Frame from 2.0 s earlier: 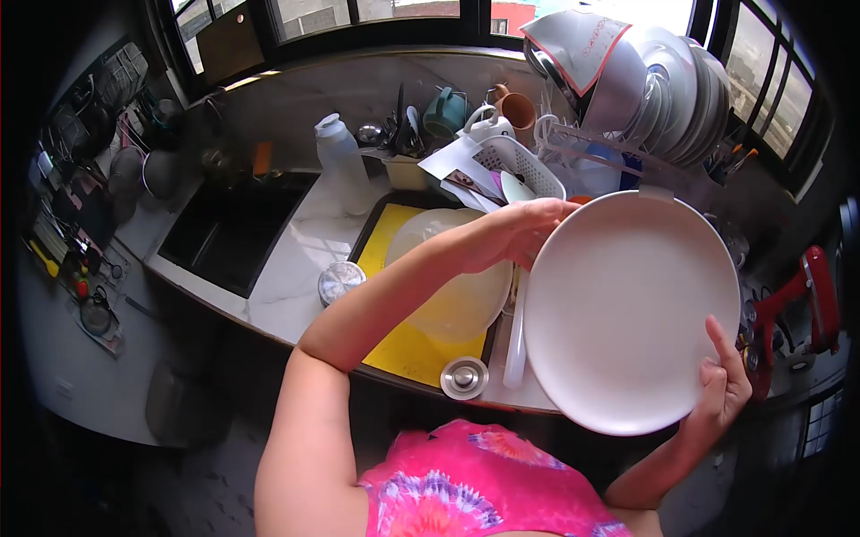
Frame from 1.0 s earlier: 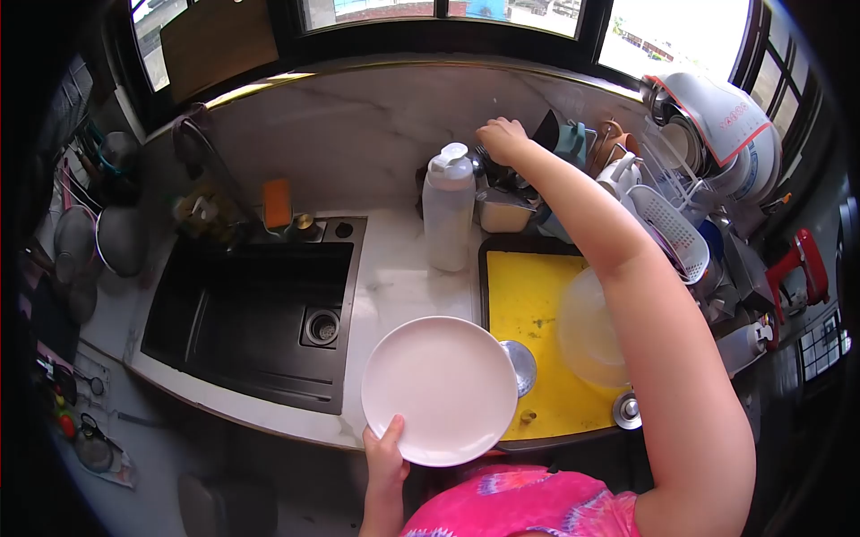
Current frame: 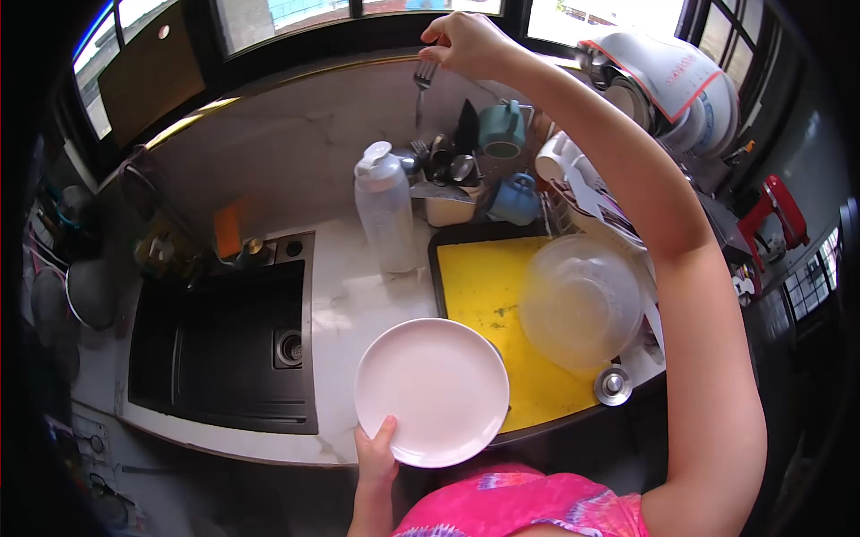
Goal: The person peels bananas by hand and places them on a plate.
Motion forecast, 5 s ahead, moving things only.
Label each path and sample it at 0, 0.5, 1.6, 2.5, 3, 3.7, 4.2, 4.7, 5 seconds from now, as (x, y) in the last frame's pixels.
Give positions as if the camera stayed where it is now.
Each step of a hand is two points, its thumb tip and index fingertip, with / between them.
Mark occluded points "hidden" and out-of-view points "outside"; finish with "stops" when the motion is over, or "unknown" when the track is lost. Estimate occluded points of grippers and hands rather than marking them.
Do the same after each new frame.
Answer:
white round plate: (431, 392) (619, 485) hidden hidden hidden hidden hidden hidden hidden
metal fork: (422, 91) (709, 528) hidden hidden hidden hidden hidden hidden hidden
left hand: (394, 417)/(391, 399) (609, 489)/(607, 475) unknown
right hand: (425, 62)/(431, 52) (752, 501)/(743, 501) unknown

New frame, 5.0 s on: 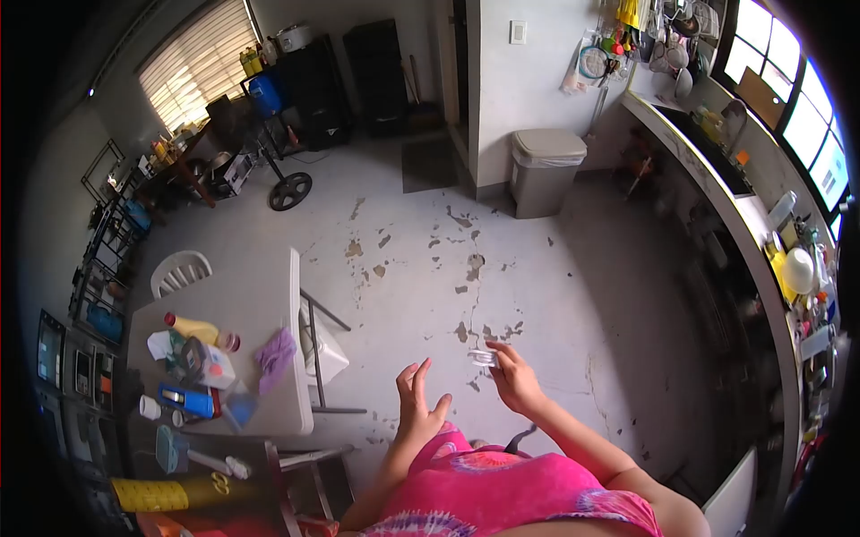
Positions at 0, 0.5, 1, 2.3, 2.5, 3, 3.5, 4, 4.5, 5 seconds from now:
metal fork: (493, 361) (528, 116) (528, 44) (448, 204) (458, 290) (372, 478) outside outside outside outside
left hand: (445, 397)/(426, 363) (440, 181)/(434, 159) (439, 137)/(427, 126) (510, 281)/(493, 298) (549, 357)/(538, 386) (511, 507)/(503, 531) outside unknown
right hand: (491, 368)/(489, 354) (523, 109)/(524, 109) (527, 38)/(525, 40) (449, 203)/(432, 212) (464, 289)/(443, 299) (384, 477)/(374, 485) outside outside outside outside

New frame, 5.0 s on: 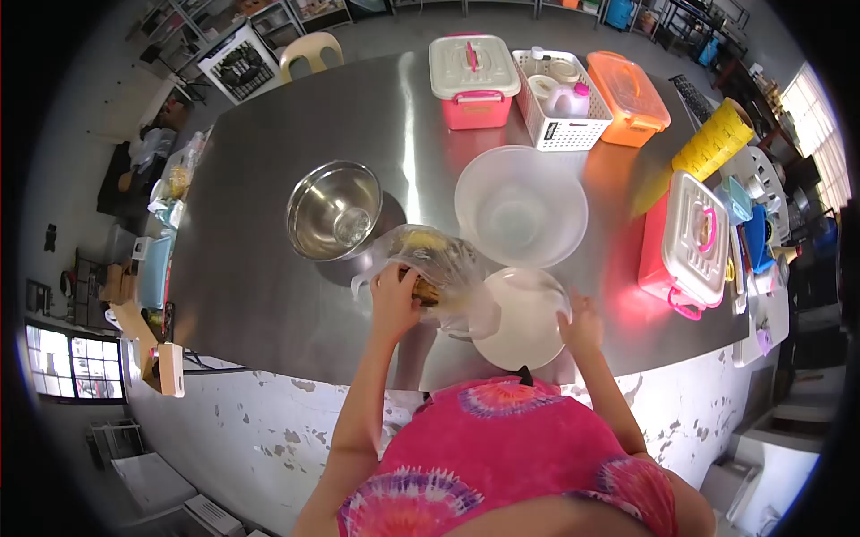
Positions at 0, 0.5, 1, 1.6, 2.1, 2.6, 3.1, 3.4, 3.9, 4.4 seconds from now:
metal fork: (564, 306) (548, 256) (464, 327) (517, 281) (483, 274) (473, 259) (462, 250) (457, 246) (509, 257) (512, 260)
translucent plastic bowl: (521, 207) (526, 197) (538, 198) stops
heavily browned ripe banana: (422, 289) (428, 294) (415, 289) (431, 295) (447, 296) (453, 297) (454, 301) (449, 295) (395, 288) (340, 297)
left hand: (413, 300)/(416, 272) (422, 303)/(426, 279) (419, 302)/(413, 281) (410, 299)/(412, 284) (441, 301)/(431, 273) (438, 293)/(430, 263) (441, 286)/(437, 257) (433, 282)/(430, 257) (369, 288)/(363, 263) (315, 306)/(309, 288)
right hand: (559, 314)/(573, 289) (536, 257)/(546, 247) (462, 335)/(458, 314) (495, 290)/(494, 276) (458, 292)/(455, 278) (452, 278)/(453, 268) (444, 271)/(443, 265) (442, 259)/(446, 260) (487, 258)/(482, 263) (492, 258)/(485, 262)

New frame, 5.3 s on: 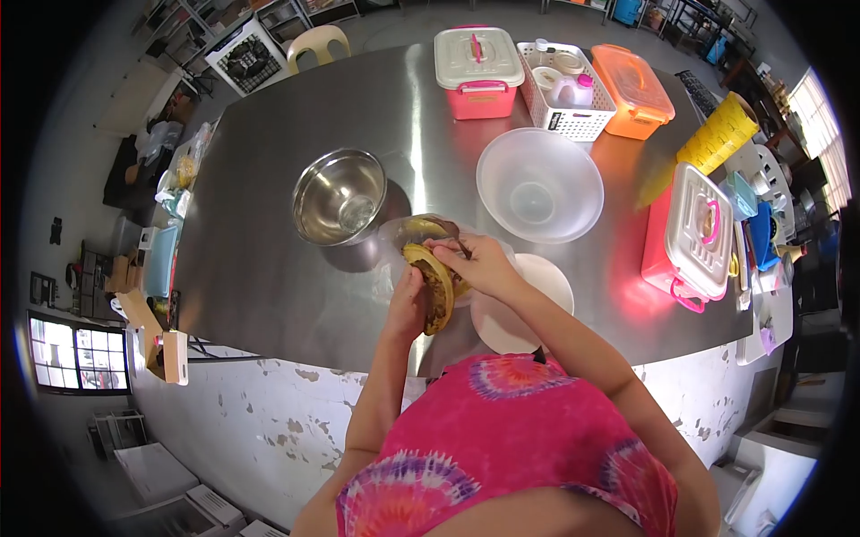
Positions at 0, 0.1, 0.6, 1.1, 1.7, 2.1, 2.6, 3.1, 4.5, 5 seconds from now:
metal fork: (464, 248) (468, 244) (474, 245) (472, 242) (469, 243) (497, 230) (509, 238) (468, 273) (469, 269) (469, 263)
heavily browned ripe banana: (435, 285) (439, 281) (445, 273) (429, 271) (425, 271) (420, 281) (357, 290) (387, 293) (411, 273) (418, 273)
left hand: (410, 264)/(428, 243) (422, 263)/(436, 242) (438, 262)/(449, 249) (403, 262)/(421, 241) (417, 264)/(428, 244) (391, 266)/(399, 266) (319, 281)/(329, 272) (346, 282)/(358, 272) (389, 257)/(400, 234) (395, 259)/(413, 225)
right hand: (439, 249)/(436, 248) (444, 248)/(439, 246) (454, 246)/(457, 242) (449, 236)/(449, 249) (447, 241)/(444, 252) (475, 225)/(473, 232) (490, 230)/(486, 236) (457, 277)/(456, 271) (446, 275)/(444, 265) (447, 268)/(453, 271)

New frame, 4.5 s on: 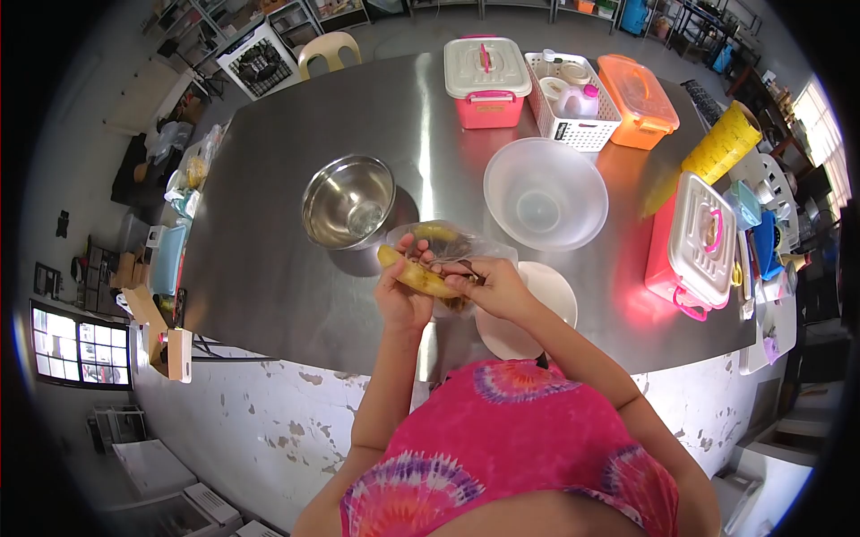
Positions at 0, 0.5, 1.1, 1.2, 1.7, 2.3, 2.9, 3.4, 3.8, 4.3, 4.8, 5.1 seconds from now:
metal fork: (474, 274) (474, 269) (489, 261) (493, 260) (491, 276) (501, 258) (540, 238) (510, 247) (491, 252) (470, 258) (560, 270) (571, 319)
heavily browned ripe banana: (418, 277) (424, 277) (433, 272) (430, 271) (423, 271) (422, 285) (415, 286) (390, 382) (378, 375) (349, 301) (509, 314) (539, 309)
left hand: (397, 260)/(408, 239) (402, 263)/(421, 230) (451, 294)/(441, 253) (449, 295)/(434, 246) (436, 287)/(422, 245) (427, 314)/(432, 249) (430, 321)/(423, 246) (480, 519)/(448, 228) (456, 504)/(419, 237) (374, 313)/(349, 268) (525, 333)/(506, 289) (544, 334)/(524, 290)
right hand: (452, 280)/(450, 270) (453, 273)/(459, 276) (466, 265)/(465, 269) (473, 259)/(467, 267) (469, 286)/(463, 277) (484, 260)/(475, 262) (530, 235)/(519, 232) (491, 273)/(484, 274) (475, 283)/(471, 283) (472, 270)/(468, 258) (551, 287)/(549, 277) (569, 334)/(572, 326)

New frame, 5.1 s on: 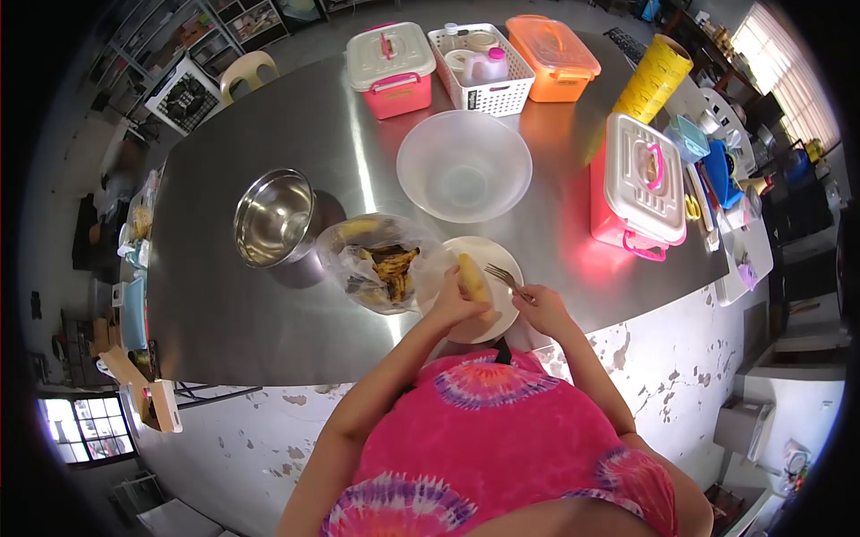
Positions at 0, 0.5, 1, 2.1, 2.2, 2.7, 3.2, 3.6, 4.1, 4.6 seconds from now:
metal fork: (513, 286) (515, 281) (490, 269) stops
clear plastic bag of bananas: (380, 260) (379, 256) (379, 262) (371, 263) (370, 263) (356, 268) (340, 271) stops
yellow brown-spotted banana: hidden hidden (373, 297) (373, 297) (373, 297) (358, 290) (346, 290) (342, 306) (357, 327) (341, 296)
left hand: (488, 308)/(460, 267) (414, 298)/(404, 272) (364, 319)/(357, 311) (365, 294)/(358, 281) (359, 306)/(352, 285) (353, 315)/(338, 289) (358, 298)/(335, 284) (353, 323)/(325, 305) (340, 328)/(362, 313) (372, 303)/(359, 283)
right hand: (515, 302)/(517, 293) (520, 298)/(521, 281) (449, 291)/(440, 276) (408, 296)/(402, 285) (404, 298)/(398, 285) (387, 294)/(379, 278) (381, 296)/(367, 277) (377, 280)/(378, 258) (374, 302)/(369, 271) (365, 289)/(364, 274)

